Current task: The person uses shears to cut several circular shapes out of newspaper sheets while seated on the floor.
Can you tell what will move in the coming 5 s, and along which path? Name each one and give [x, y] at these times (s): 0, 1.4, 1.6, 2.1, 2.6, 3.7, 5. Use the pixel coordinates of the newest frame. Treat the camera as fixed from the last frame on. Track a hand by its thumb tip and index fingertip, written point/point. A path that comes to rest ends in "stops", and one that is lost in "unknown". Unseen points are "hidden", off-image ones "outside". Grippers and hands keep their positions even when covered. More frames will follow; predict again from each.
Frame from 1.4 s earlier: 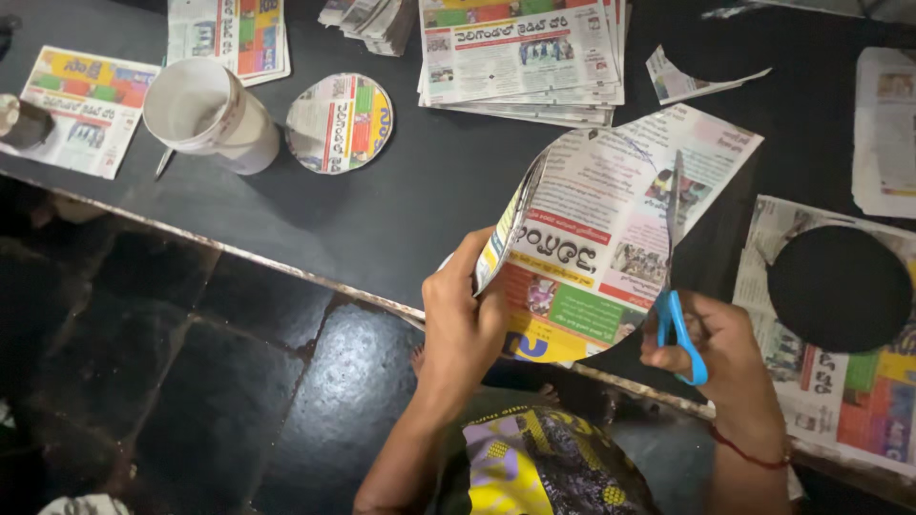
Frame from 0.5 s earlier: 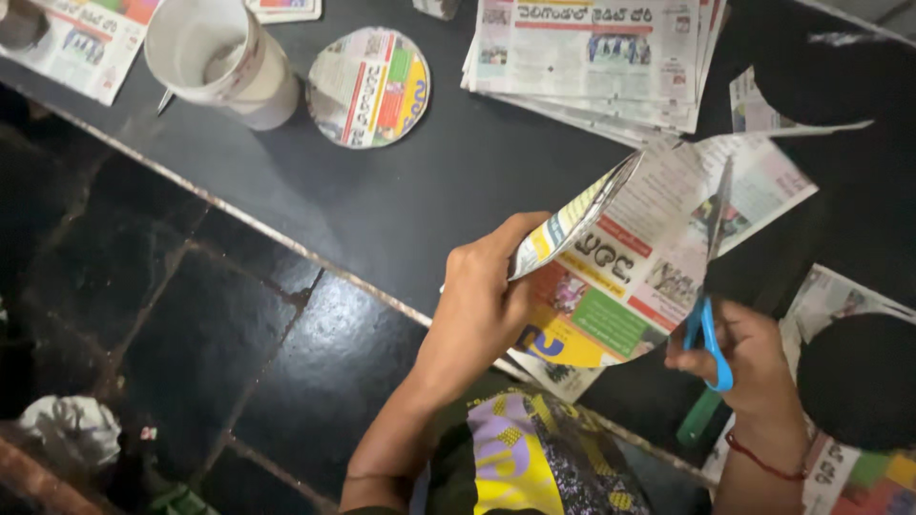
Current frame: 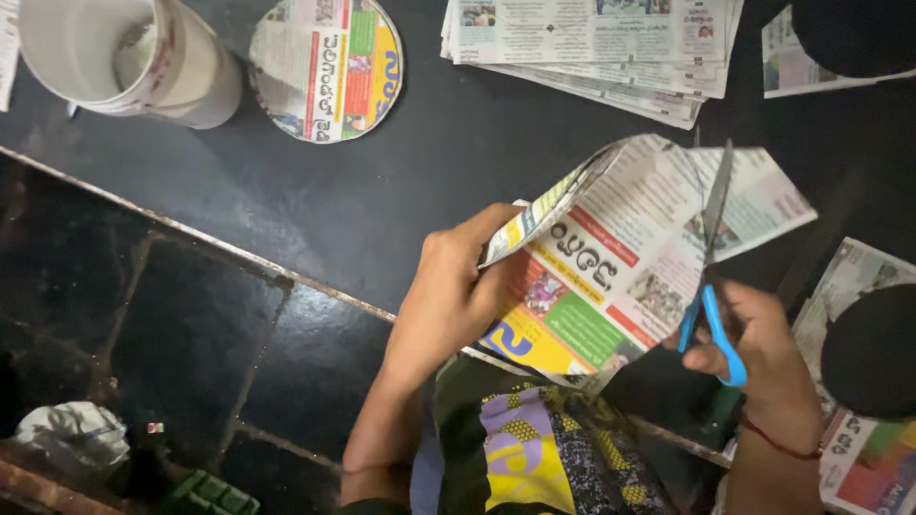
blue-handled scissors: [708, 272] [695, 243] [690, 241] [688, 239] [676, 229] [705, 227] [750, 272]
newspaper sheet with circular hole: [759, 203] [717, 201] [715, 214] [708, 204] [696, 207] [557, 306] [563, 304]
round newspaper cutout: [601, 257] [578, 262] [575, 272] [573, 272] [569, 275] [329, 88] [357, 78]
left hand: [507, 255]/[534, 217] [485, 268]/[495, 245] [486, 280]/[498, 248] [483, 273]/[494, 248] [479, 277]/[496, 246] [292, 106]/[302, 103] [534, 189]/[545, 168]
right hand: [701, 364]/[683, 312] [694, 328]/[680, 286] [700, 327]/[683, 280] [703, 322]/[695, 297] [692, 296]/[702, 282] [670, 264]/[674, 274] [677, 295]/[689, 295]

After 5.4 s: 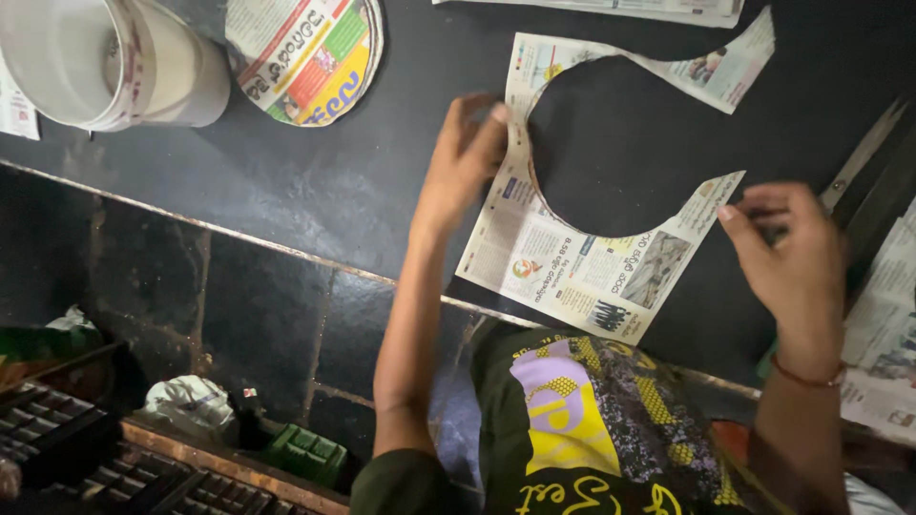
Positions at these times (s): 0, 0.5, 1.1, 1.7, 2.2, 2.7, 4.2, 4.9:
newspaper sheet with circular hole: [587, 246] [609, 236] [602, 233] [812, 245] outside outside outside outside
left hand: [501, 113]/[493, 97] [543, 159]/[493, 99] [526, 182]/[512, 154] [841, 342]/[883, 230] [872, 327]/[872, 170] outside outside [831, 318]/[842, 260]
right hand: [722, 212]/[752, 200] [694, 63]/[691, 41] [736, 43]/[738, 4] [836, 191]/[839, 131] outside outside outside outside

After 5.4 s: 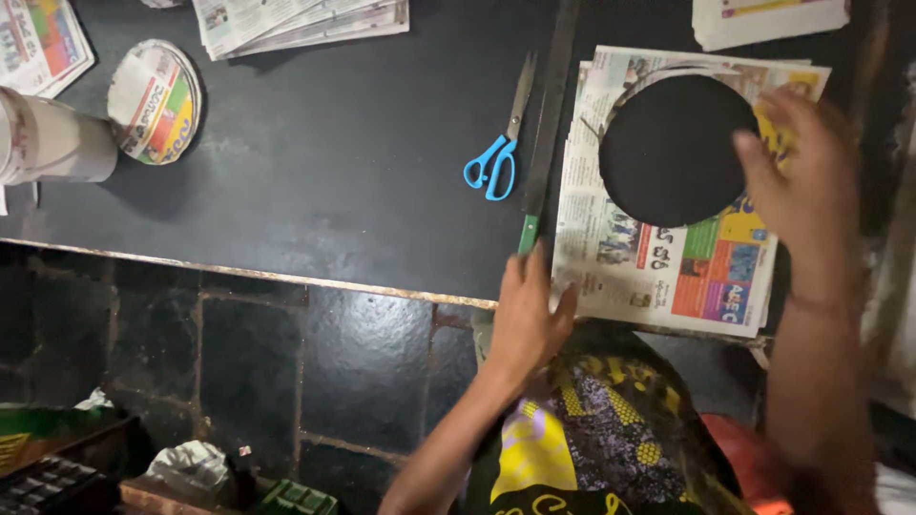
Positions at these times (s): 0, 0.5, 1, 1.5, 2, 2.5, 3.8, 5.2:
blue-handled scissors: [511, 134] [511, 134] [511, 134] [511, 134] [511, 134] [511, 134] [565, 214] [434, 267]
newspaper sheet with circular hole: [670, 237] [687, 246] [680, 233] [671, 221] [671, 221] [671, 221] hidden hidden
newspaper sheet with yellow masthead: [286, 14] [286, 14] [286, 14] [286, 14] [286, 14] [286, 14] [352, 129] [358, 155]
left hand: [571, 293]/[539, 245] [575, 315]/[559, 326] [566, 299]/[562, 288] [558, 301]/[556, 292] [530, 256]/[541, 270] [260, 131]/[276, 146] [353, 257]/[355, 225] [373, 252]/[375, 259]
right hand: [747, 148]/[776, 114] [671, 104]/[666, 76] [661, 97]/[671, 66] [573, 241]/[599, 189] [543, 300]/[556, 234] [485, 185]/[507, 146] [547, 254]/[556, 246] [427, 301]/[437, 307]

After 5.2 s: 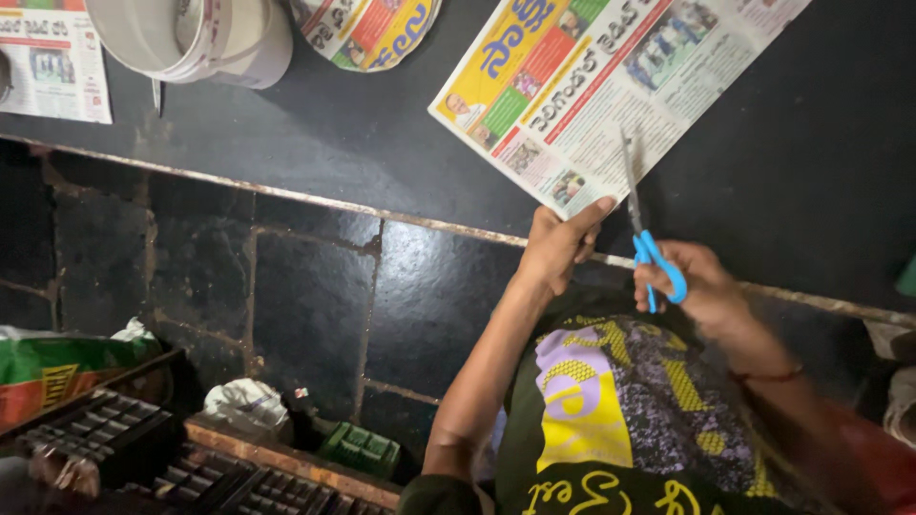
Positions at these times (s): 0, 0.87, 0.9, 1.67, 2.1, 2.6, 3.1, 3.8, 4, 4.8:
blue-handled scissors: [638, 229] [633, 215] [632, 215] [653, 203] [662, 199] [670, 202] [674, 200] [674, 192] [675, 179] [673, 178]
newspaper sheet with yellow masthead: [608, 72] [613, 89] [612, 89] [623, 102] [622, 95] [629, 89] [636, 89] [633, 92] stops
left hand: [607, 201]/[601, 210] [606, 206]/[607, 215] [607, 208]/[607, 214] [624, 223]/[632, 251] [631, 227]/[634, 256] [634, 234]/[637, 282] [635, 232]/[639, 285] [634, 234]/[633, 287] stops
right hand: [641, 269]/[638, 277] [643, 259]/[630, 273] [643, 258]/[629, 272] [662, 245]/[632, 261] [669, 244]/[648, 255] [671, 242]/[636, 261] [675, 233]/[638, 265] [674, 230]/[639, 244] [684, 224]/[642, 243] [696, 216]/[660, 241]

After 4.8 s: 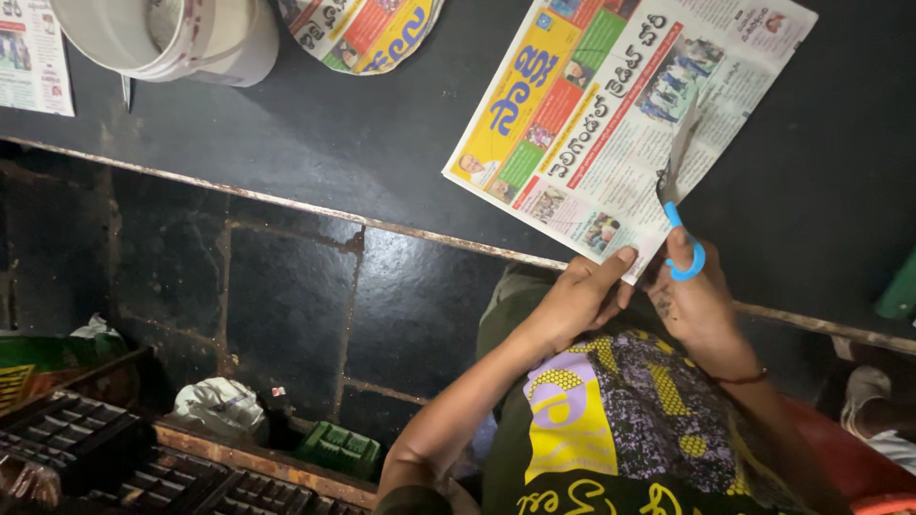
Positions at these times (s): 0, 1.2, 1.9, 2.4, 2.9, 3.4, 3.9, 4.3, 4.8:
blue-handled scissors: [668, 195] [674, 185] [681, 178] [674, 179] [678, 177] [672, 177] [669, 182] [675, 184] [650, 199]
newspaper sheet with yellow masthead: [627, 112] [629, 119] [628, 121] [627, 128] [631, 134] [623, 140] [616, 141] [615, 144] [600, 143]
left hand: [627, 252]/[620, 301] [619, 262]/[612, 298] [620, 271]/[622, 294] [601, 282]/[597, 304] [596, 288]/[593, 307] [580, 295]/[573, 315] [562, 299]/[564, 315] [539, 294]/[547, 298] [586, 233]/[589, 262]
right hand: [688, 230]/[651, 253] [692, 215]/[665, 237] [703, 205]/[668, 224] [691, 213]/[668, 236] [702, 205]/[665, 232] [694, 210]/[676, 235] [691, 214]/[679, 238] [697, 218]/[687, 244] [678, 225]/[653, 248]

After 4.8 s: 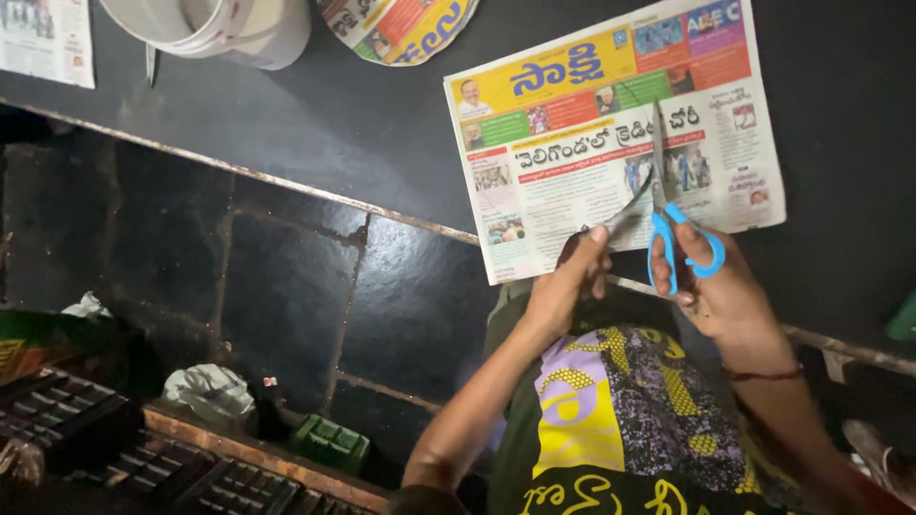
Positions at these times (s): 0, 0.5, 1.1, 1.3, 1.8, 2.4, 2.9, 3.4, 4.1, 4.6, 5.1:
blue-handled scissors: [660, 200] [652, 202] [659, 192] [668, 189] [674, 179] [688, 174] [695, 170] [711, 165] [727, 149] [901, 147] outside
newspaper sheet with yellow masthead: [615, 143] [615, 149] [618, 148] [631, 150] [630, 152] [642, 161] [644, 162] [658, 158] [647, 122] outside outside
left hand: [597, 230]/[597, 259] [610, 195]/[616, 227] [618, 200]/[626, 230] [619, 201]/[626, 232] [624, 204]/[626, 240] [628, 213]/[632, 238] [632, 220]/[641, 235] [637, 223]/[646, 238] [606, 173]/[625, 171] [668, 106]/[639, 57] [745, 109]/[736, 62]
right hand: [686, 227]/[659, 249] [673, 229]/[642, 251] [673, 227]/[653, 247] [688, 225]/[664, 245] [694, 214]/[676, 234] [702, 211]/[691, 228] [713, 208]/[704, 223] [728, 211]/[721, 216] [741, 212]/[726, 210] [810, 290]/[819, 213] [827, 298]/[867, 220]

